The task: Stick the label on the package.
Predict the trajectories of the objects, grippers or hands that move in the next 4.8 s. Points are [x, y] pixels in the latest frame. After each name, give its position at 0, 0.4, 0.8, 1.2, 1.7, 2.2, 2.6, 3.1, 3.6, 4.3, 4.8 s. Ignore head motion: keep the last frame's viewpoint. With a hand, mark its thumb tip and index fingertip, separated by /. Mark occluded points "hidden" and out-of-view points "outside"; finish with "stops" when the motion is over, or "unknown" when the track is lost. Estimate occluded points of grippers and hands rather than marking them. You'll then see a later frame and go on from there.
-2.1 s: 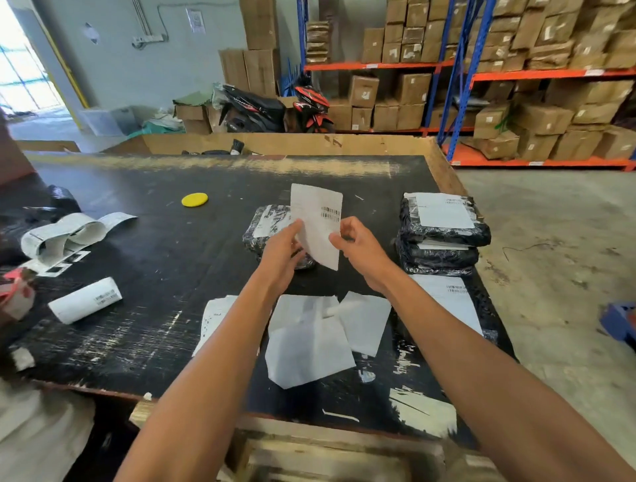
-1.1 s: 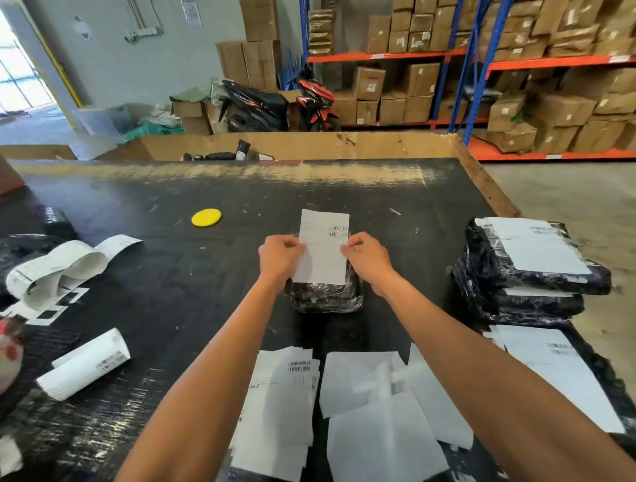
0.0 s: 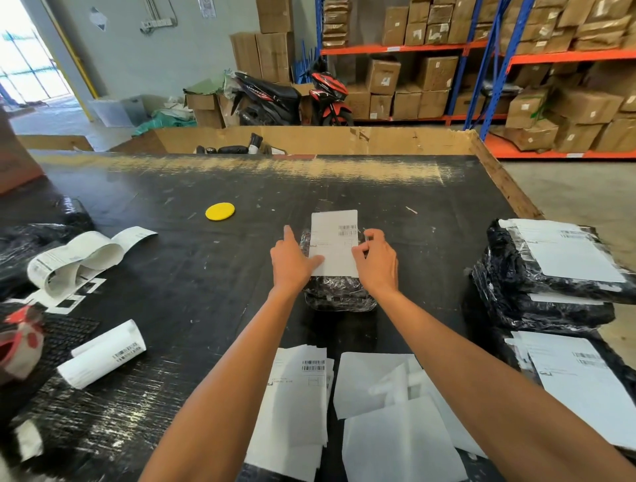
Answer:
white barcode shipping label: [334, 242] [338, 251] [336, 253] [334, 255] [376, 237] [479, 317] [597, 379] [596, 364] [626, 379] stops
large black plastic-wrapped package: [338, 266] [338, 266] [338, 266] [334, 264] [363, 245] [473, 328] [595, 396] [592, 379] [617, 389] stops
white barcode shipping label: hidden hidden hidden hidden hidden hidden hidden hidden hidden [309, 395] [314, 384]
left hand: [322, 257]/[287, 230] [328, 249]/[335, 236] [327, 233]/[326, 221] [311, 235]/[302, 231] [335, 264]/[344, 270] [356, 292]/[362, 276] [370, 315]/[361, 283] [369, 317]/[362, 285] [300, 343]/[321, 332] [298, 352]/[301, 333] [292, 347]/[300, 334]
right hand: [356, 247]/[365, 233] [354, 243]/[344, 239] [354, 234]/[362, 226] [356, 234]/[368, 246] [395, 232]/[379, 250] [513, 276]/[507, 293] outside/[588, 346] [634, 331]/outside [368, 349]/[360, 351] [328, 351]/[347, 345] [313, 368]/[334, 357]

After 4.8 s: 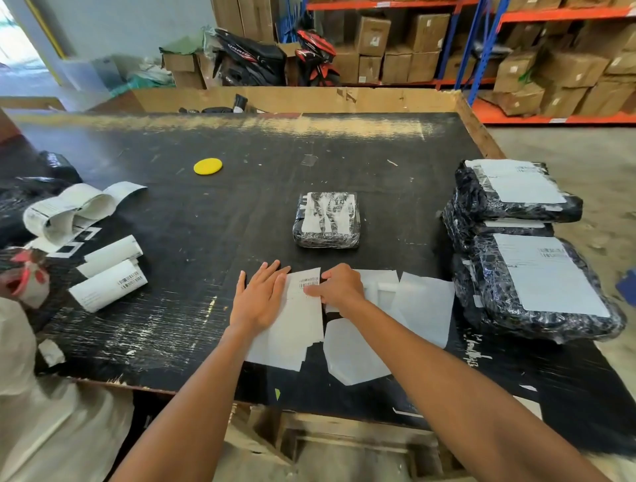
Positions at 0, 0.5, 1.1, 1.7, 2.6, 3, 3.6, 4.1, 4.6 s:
white barcode shipping label: [300, 306] [324, 255] [366, 248] [366, 248] [368, 247] [375, 249] [370, 237] [389, 201] [372, 239]
left hand: [280, 274]/[287, 266] [283, 279]/[286, 267] [358, 241]/[359, 233] [374, 234]/[373, 225] [374, 233]/[373, 224] [382, 233]/[380, 220] [369, 234]/[370, 225] [376, 210]/[375, 211] [374, 221]/[373, 219]
right hand: [300, 291]/[318, 284] [338, 250]/[336, 249] [386, 233]/[385, 227] [404, 235]/[395, 237] [400, 234]/[392, 240] [394, 230]/[382, 231] [409, 222]/[407, 221] [413, 217]/[422, 216] [397, 236]/[399, 231]

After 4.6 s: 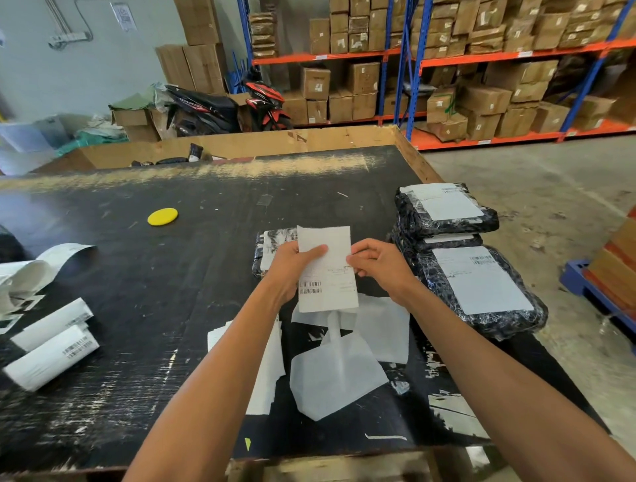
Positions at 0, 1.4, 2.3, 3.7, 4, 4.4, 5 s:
white barcode shipping label: [326, 268] [326, 273] [354, 238] [296, 228] [378, 257] [366, 258] [287, 237]
translucent label backing sheet: hidden hidden [371, 265] [357, 308] [354, 321] stops
left hand: [326, 252]/[325, 249] [327, 251]/[324, 243] [335, 226]/[337, 226] [280, 224]/[277, 224] [352, 255]/[352, 249] [320, 292]/[317, 264] [274, 234]/[274, 234]
right hand: [348, 262]/[349, 257] [353, 250]/[347, 255] [356, 241]/[350, 246] [371, 285]/[368, 297] [401, 226]/[363, 256] [377, 250]/[370, 245] [308, 235]/[312, 230]

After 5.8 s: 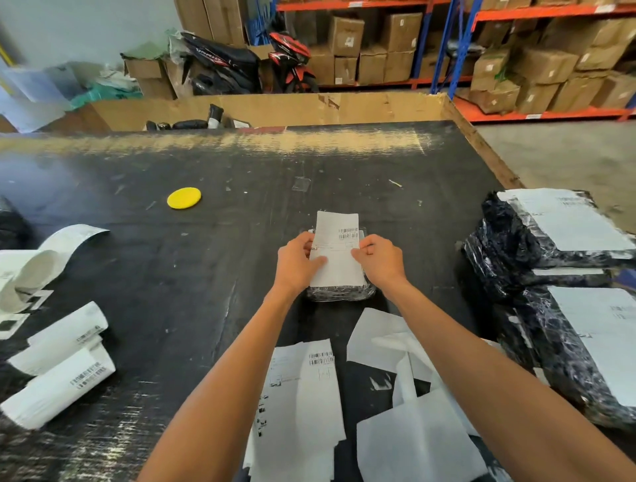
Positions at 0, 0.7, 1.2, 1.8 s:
white barcode shipping label: [336, 248] [335, 255] [339, 256] [363, 258]
small black plastic-wrapped package: [339, 270] [339, 270] [341, 265] [375, 263]
left hand: [322, 258]/[321, 243] [321, 260]/[330, 246] [325, 241]/[313, 227] [339, 247]/[333, 235]
right hand: [356, 251]/[358, 250] [353, 256]/[341, 258] [354, 236]/[368, 226] [381, 227]/[396, 240]

